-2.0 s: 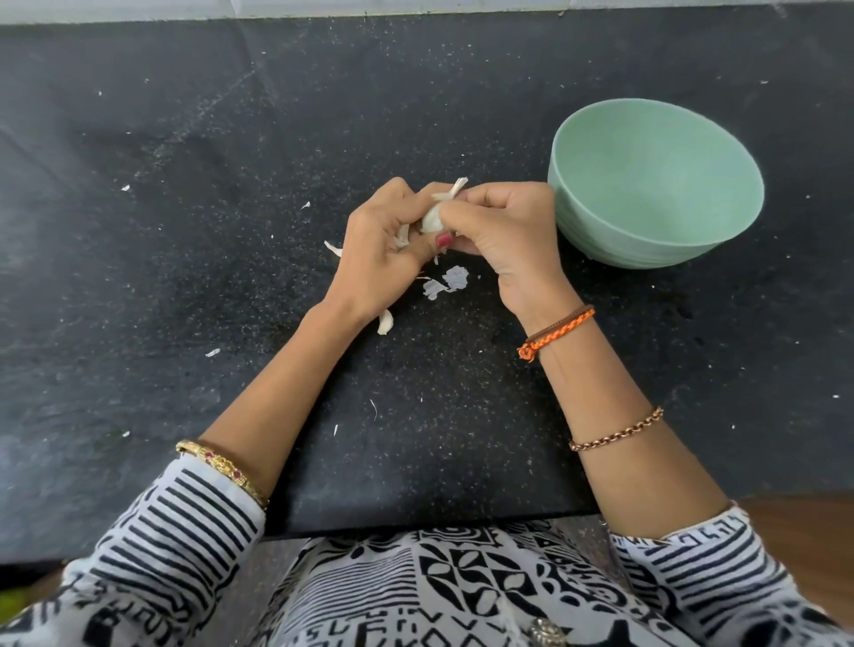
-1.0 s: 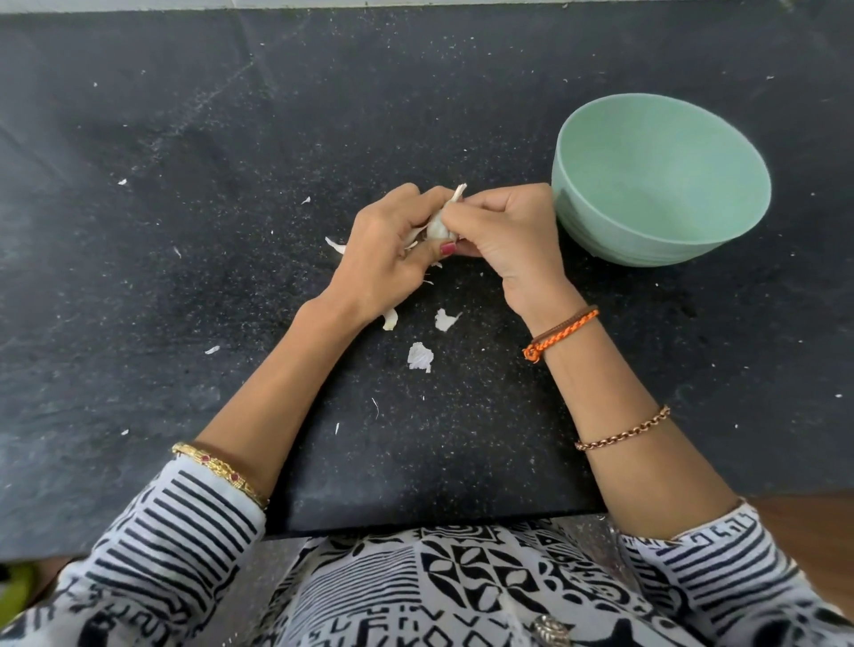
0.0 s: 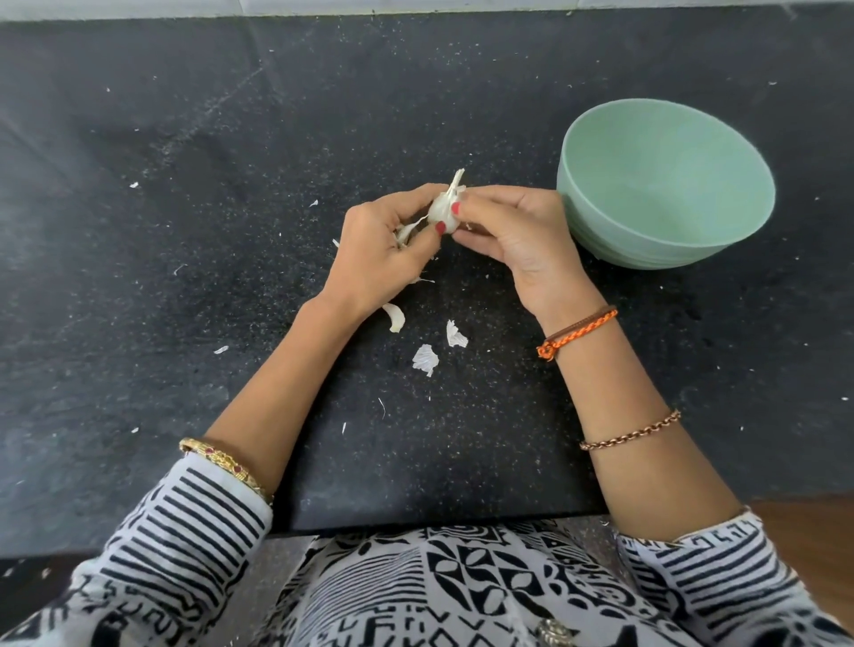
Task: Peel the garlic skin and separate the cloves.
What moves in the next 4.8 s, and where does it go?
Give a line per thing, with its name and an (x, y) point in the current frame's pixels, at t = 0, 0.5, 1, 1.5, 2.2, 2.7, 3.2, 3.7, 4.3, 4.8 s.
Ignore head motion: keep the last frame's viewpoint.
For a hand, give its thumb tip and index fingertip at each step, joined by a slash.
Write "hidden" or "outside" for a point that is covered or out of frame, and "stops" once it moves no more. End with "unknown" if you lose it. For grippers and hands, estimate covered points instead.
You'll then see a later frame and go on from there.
garlic bulb: (444, 211) (436, 216) (431, 215) (433, 216) (441, 230) (436, 223) (434, 217) (440, 219) (433, 207) (428, 206)
left hand: (437, 220)/(464, 190) (439, 226)/(434, 237) (444, 231)/(431, 256) (444, 225)/(443, 237) (459, 233)/(463, 208) (438, 227)/(451, 200) (430, 214)/(454, 201) (426, 203)/(461, 199) (408, 183)/(428, 182) (412, 192)/(434, 186)
right hand: (447, 212)/(443, 202) (445, 215)/(443, 214) (441, 216)/(444, 214) (440, 211)/(438, 209) (452, 217)/(443, 224) (439, 209)/(441, 219) (440, 205)/(451, 223) (439, 206)/(446, 229) (456, 207)/(455, 202) (454, 208)/(453, 183)

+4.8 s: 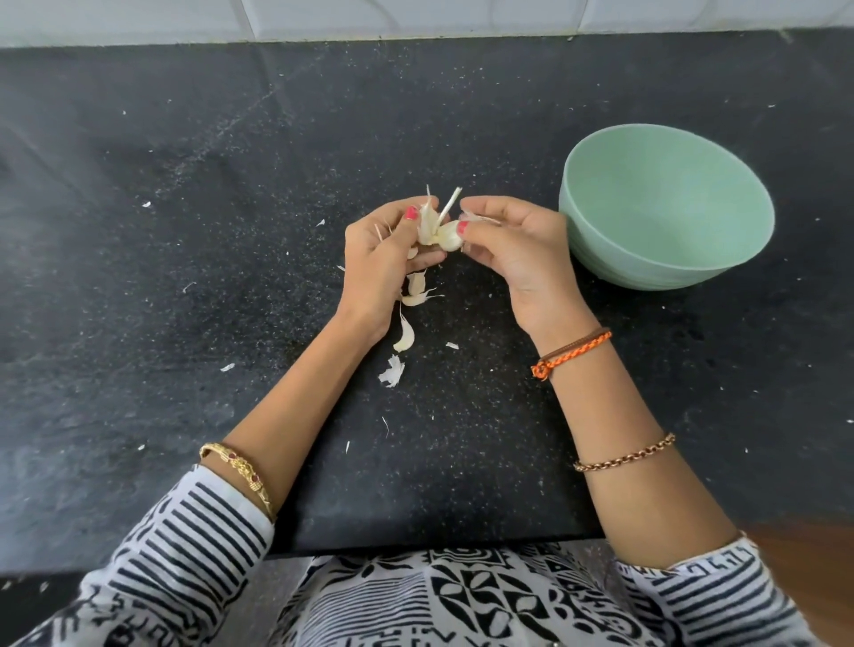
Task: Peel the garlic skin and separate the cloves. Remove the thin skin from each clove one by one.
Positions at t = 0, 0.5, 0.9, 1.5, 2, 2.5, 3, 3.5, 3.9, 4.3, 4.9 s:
garlic bulb: (432, 227) (419, 216) (436, 230) (429, 226) (430, 213) (438, 219) (439, 217) (450, 210) (441, 220) (436, 222) (434, 219)
plump garlic clove cluster: (451, 236) (464, 230) (482, 268) hidden hidden hidden hidden hidden hidden hidden hidden
left hand: (417, 213)/(439, 207) (410, 209)/(413, 197) (429, 218)/(429, 210) (419, 213)/(426, 214) (423, 208)/(428, 201) (424, 211)/(431, 215) (426, 205)/(435, 212) (403, 175)/(441, 200) (431, 198)/(448, 214) (425, 194)/(449, 218) (426, 193)/(443, 203)
right hand: (458, 229)/(457, 205) (465, 230)/(461, 198) (436, 213)/(434, 212) (449, 214)/(439, 219) (428, 219)/(425, 241) (433, 225)/(430, 255) (435, 222)/(438, 247) (451, 223)/(448, 257) (436, 230)/(432, 258) (429, 234)/(426, 249) (432, 236)/(429, 240)

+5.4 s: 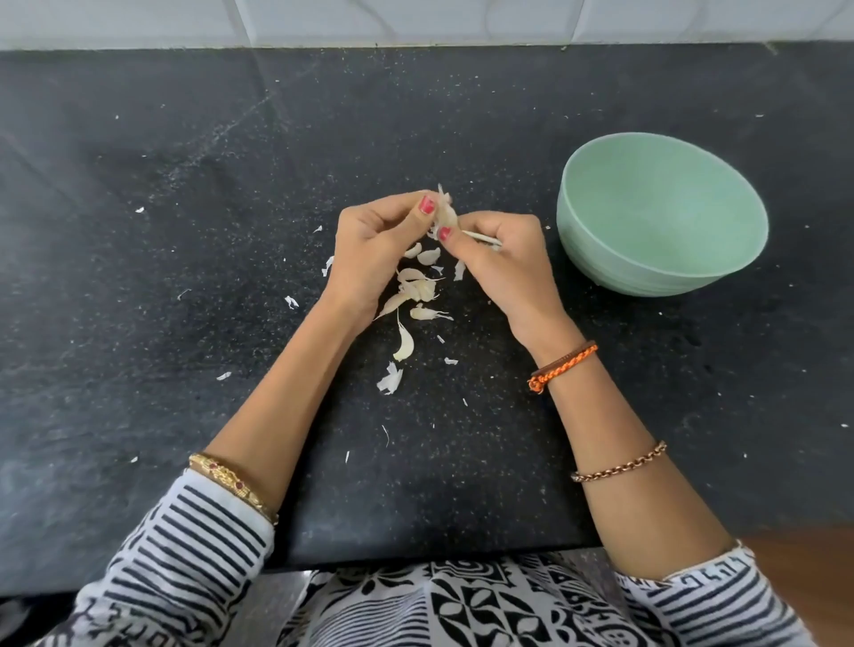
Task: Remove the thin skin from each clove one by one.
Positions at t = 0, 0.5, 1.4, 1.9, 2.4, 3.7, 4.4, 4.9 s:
garlic bulb: (444, 216) (444, 230) (443, 220) (439, 226) (410, 203) (462, 216) (445, 243) (443, 238)
dry garlic stem: hidden hidden hidden hidden (498, 240) (499, 231) (485, 254) (487, 252)
left hand: (428, 204)/(442, 186) (439, 202)/(461, 227) (443, 193)/(458, 187) (436, 199)/(463, 229) (394, 180)/(417, 187) (416, 196)/(426, 207) (448, 230)/(449, 227) (439, 222)/(445, 213)
right hand: (434, 221)/(428, 243) (423, 238)/(445, 282) (431, 237)/(417, 249) (425, 231)/(451, 280) (456, 216)/(445, 243) (459, 221)/(451, 216) (441, 239)/(439, 240) (441, 235)/(438, 233)

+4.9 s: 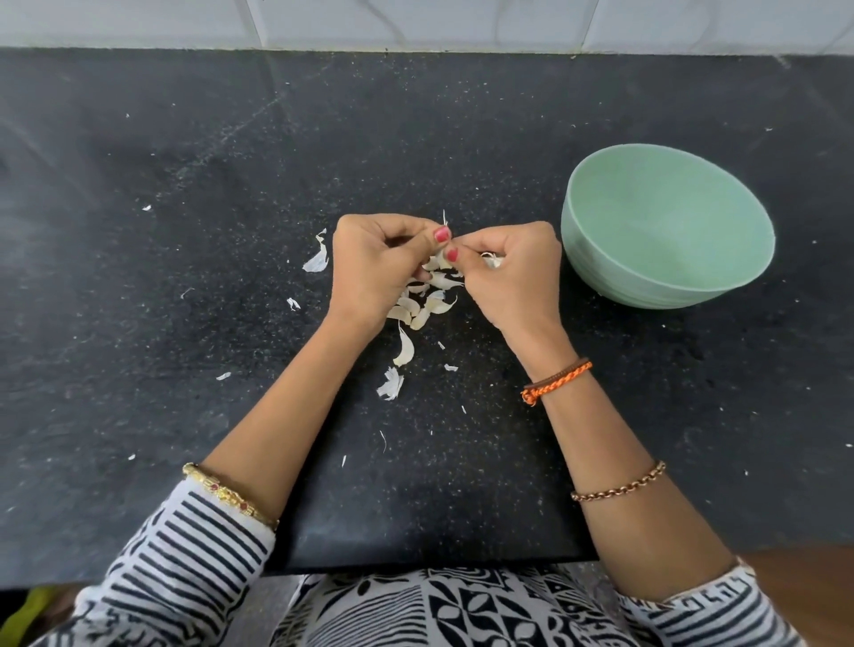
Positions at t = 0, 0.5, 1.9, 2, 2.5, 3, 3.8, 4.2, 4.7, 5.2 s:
garlic bulb: (447, 244) (446, 243) (439, 245) (437, 244) (435, 246) (428, 243) hidden hidden hidden hidden
plump garlic clove cluster: hidden hidden hidden hidden hidden hidden hidden hidden (480, 235) (459, 224)
dry garlic stem: (491, 259) (492, 257) (491, 265) (491, 265) (491, 265) (477, 272) (450, 313) stops
left hand: (443, 228)/(450, 220) (444, 224)/(452, 219) (440, 244)/(448, 241) (438, 247)/(449, 245) (425, 245)/(430, 206) (433, 239)/(444, 239) (404, 225)/(422, 226) (401, 243)/(440, 232) (413, 228)/(437, 209) (442, 211)/(447, 213)
right hand: (444, 241)/(442, 238) (447, 244)/(434, 242) (436, 243)/(439, 265) (437, 243)/(449, 272) (441, 243)/(442, 261) (431, 238)/(455, 277) (449, 238)/(447, 257) (455, 231)/(447, 233) (451, 244)/(462, 217) (458, 219)/(460, 199)

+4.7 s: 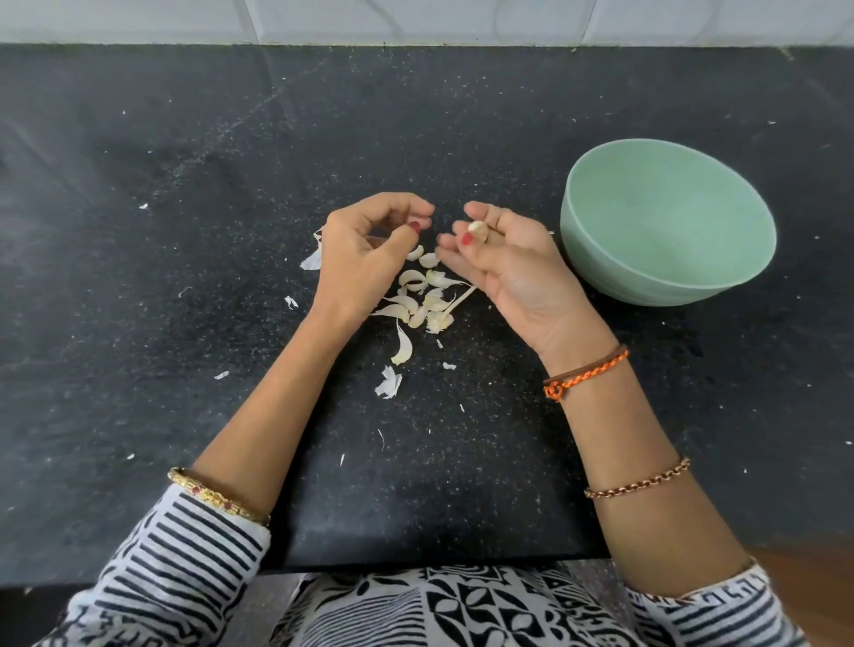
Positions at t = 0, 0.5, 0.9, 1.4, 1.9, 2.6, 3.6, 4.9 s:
plump garlic clove cluster: (478, 232) (456, 222) (449, 218) (438, 235) (447, 232) (443, 234) hidden (446, 235)
left hand: (410, 226)/(434, 206) (439, 208)/(444, 211) (444, 224)/(445, 216) (431, 223)/(432, 198) (434, 217)/(444, 216) (440, 224)/(446, 219) (414, 206)/(429, 207) (441, 224)/(444, 229)
right hand: (449, 242)/(459, 214) (455, 217)/(457, 196) (453, 222)/(447, 200) (436, 240)/(431, 232) (446, 237)/(437, 223) (436, 237)/(437, 224) (454, 239)/(445, 227) (455, 229)/(441, 247)

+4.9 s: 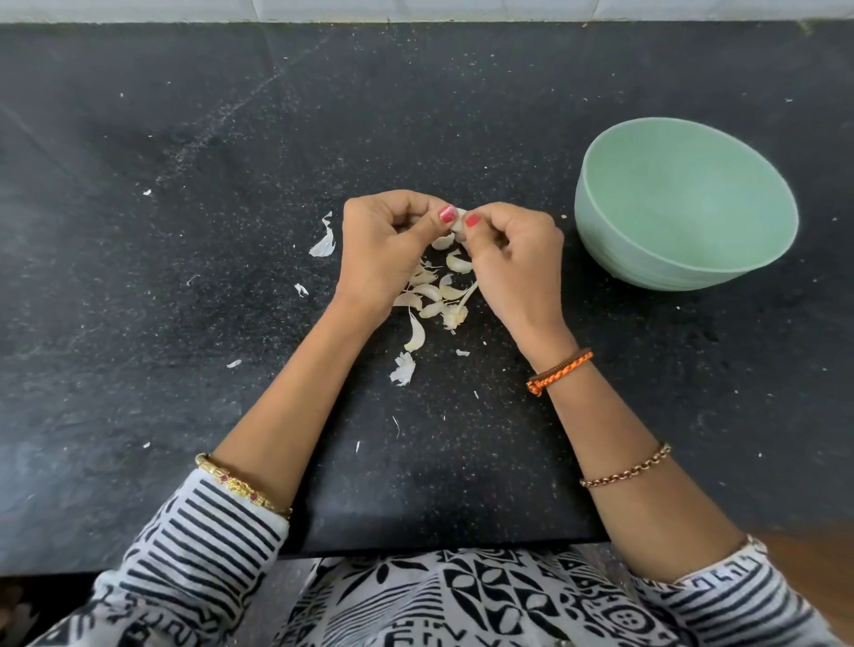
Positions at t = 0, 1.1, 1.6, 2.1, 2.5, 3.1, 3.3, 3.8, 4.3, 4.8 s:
plump garlic clove cluster: (459, 220) (435, 223) hidden hidden hidden hidden hidden hidden hidden hidden
slender curved garlic clove: (416, 335) (416, 335) (416, 335) (416, 335) (416, 335) (416, 335) (416, 335) (419, 330) (428, 233) (450, 217)
left hand: (454, 209)/(457, 214) (423, 204)/(431, 191) (407, 177)/(410, 239) (431, 195)/(432, 223) (427, 209)/(431, 209) (371, 199)/(386, 166) (348, 196)/(360, 173) (359, 196)/(374, 185) (398, 187)/(414, 227) (439, 219)/(436, 218)
right hand: (468, 214)/(453, 233) (451, 225)/(439, 203) (460, 231)/(450, 234) (464, 232)/(449, 240) (452, 241)/(445, 237) (449, 227)/(431, 218) (422, 261)/(405, 264) (406, 350)/(400, 327) (437, 224)/(425, 213) (461, 219)/(459, 198)

